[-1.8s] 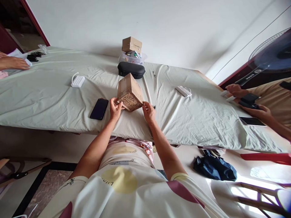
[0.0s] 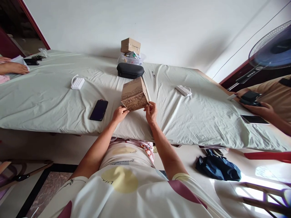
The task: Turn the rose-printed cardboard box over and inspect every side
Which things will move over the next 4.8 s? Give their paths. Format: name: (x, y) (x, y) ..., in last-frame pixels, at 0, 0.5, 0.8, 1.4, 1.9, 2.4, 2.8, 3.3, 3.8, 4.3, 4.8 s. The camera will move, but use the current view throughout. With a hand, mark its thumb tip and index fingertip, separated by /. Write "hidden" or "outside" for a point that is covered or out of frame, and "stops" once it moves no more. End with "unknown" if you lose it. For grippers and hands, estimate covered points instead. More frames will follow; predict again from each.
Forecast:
left hand: (127, 111)/(127, 113) (126, 107)/(123, 102) (126, 108)/(124, 104) (123, 109)/(123, 110) (123, 109)/(123, 111) (124, 109)/(124, 111) (126, 107)/(126, 108) (121, 106)/(119, 100) (121, 109)/(122, 107) stops
right hand: (147, 104)/(147, 103) (151, 103)/(150, 103) (146, 105)/(148, 100) (140, 108)/(139, 107) (137, 109)/(141, 111) (139, 108)/(142, 109) (145, 106)/(145, 107) (144, 106)/(144, 107) (142, 108)/(145, 99) (145, 107)/(144, 103) (150, 113)/(147, 107)

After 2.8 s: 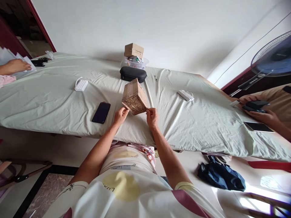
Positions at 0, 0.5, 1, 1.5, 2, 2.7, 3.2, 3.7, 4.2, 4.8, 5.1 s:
left hand: (128, 110)/(127, 111) (123, 109)/(122, 103) (123, 112)/(124, 110) (121, 112)/(122, 111) (121, 112)/(122, 111) (121, 112)/(123, 112) (122, 112)/(123, 112) (124, 113)/(124, 113) (127, 111)/(122, 99) (129, 112)/(129, 110) (126, 111)/(126, 113)
right hand: (147, 110)/(147, 111) (146, 110)/(146, 111) (143, 112)/(147, 103) (147, 111)/(146, 107) (151, 117)/(148, 111) (152, 114)/(149, 108) (143, 114)/(144, 112) (141, 112)/(146, 103) (145, 111)/(150, 102) (140, 114)/(144, 115) (139, 115)/(142, 115)

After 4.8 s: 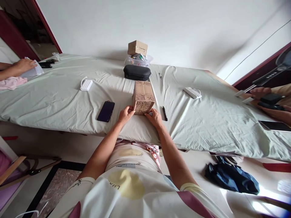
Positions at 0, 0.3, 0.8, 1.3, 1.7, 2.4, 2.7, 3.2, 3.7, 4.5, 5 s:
rose-printed cardboard box: (144, 98) (141, 98) (141, 98) (142, 98) (141, 98) (142, 98) (142, 99) (142, 100) (138, 101) (139, 100) (140, 98)
left hand: (133, 111)/(133, 109) (130, 110)/(130, 112) (133, 111)/(131, 114) (134, 110)/(131, 104) (129, 106)/(128, 100) (128, 104)/(127, 101) (128, 104)/(128, 102) (130, 106)/(129, 105) (126, 104)/(127, 106) (128, 105)/(127, 110) (133, 109)/(127, 99)
right hand: (145, 113)/(148, 114) (144, 114)/(147, 114) (144, 113)/(150, 102) (146, 112)/(150, 103) (147, 111)/(152, 102) (142, 113)/(154, 100) (142, 114)/(155, 100) (142, 116)/(149, 101) (143, 118)/(146, 103) (147, 113)/(149, 103) (150, 110)/(153, 102)

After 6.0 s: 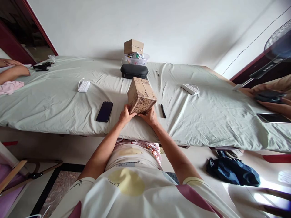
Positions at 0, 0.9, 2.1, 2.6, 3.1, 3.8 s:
rose-printed cardboard box: (141, 96) (136, 95) (139, 97) (139, 97) (140, 99) (133, 100)
left hand: (136, 114)/(130, 106) (135, 111)/(128, 102) (139, 115)/(127, 98) (133, 110)/(125, 97) (128, 105)/(126, 99) (117, 101)/(121, 103)
right hand: (137, 114)/(147, 102) (141, 112)/(142, 103) (138, 114)/(136, 109) (147, 107)/(148, 105) (157, 105)/(157, 103) (147, 109)/(148, 103)

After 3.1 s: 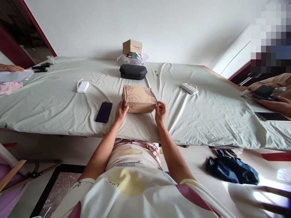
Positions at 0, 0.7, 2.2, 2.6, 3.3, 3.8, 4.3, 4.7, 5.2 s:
rose-printed cardboard box: (140, 99) (132, 100) (139, 98) (138, 97) (139, 96) (138, 97) (138, 98) (139, 99) (140, 100)
left hand: (128, 105)/(125, 100) (117, 101)/(120, 103) (124, 107)/(123, 106) (125, 104)/(121, 100) (124, 106)/(122, 104) (125, 109)/(123, 104) (123, 106)/(122, 105) (128, 106)/(121, 99) (135, 110)/(121, 99)
right hand: (156, 104)/(156, 102) (146, 108)/(147, 103) (150, 112)/(149, 107) (152, 107)/(153, 102) (153, 105)/(154, 103) (148, 110)/(151, 105) (149, 108)/(152, 105) (153, 107)/(155, 103) (142, 109)/(152, 100)

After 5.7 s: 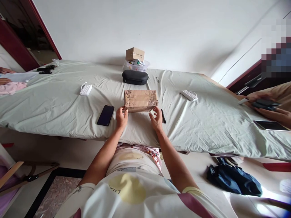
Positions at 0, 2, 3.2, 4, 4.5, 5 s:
rose-printed cardboard box: (140, 101) (140, 104) (140, 104) (137, 106) (138, 105) (140, 103)
left hand: (126, 110)/(125, 108) (125, 113)/(125, 112) (125, 111)/(124, 111) (132, 113)/(128, 104) (136, 116)/(135, 109) (134, 113)/(132, 106)
right hand: (150, 113)/(154, 106) (148, 116)/(152, 110) (150, 114)/(153, 109) (145, 117)/(143, 111) (157, 111)/(157, 108) (148, 116)/(150, 109)

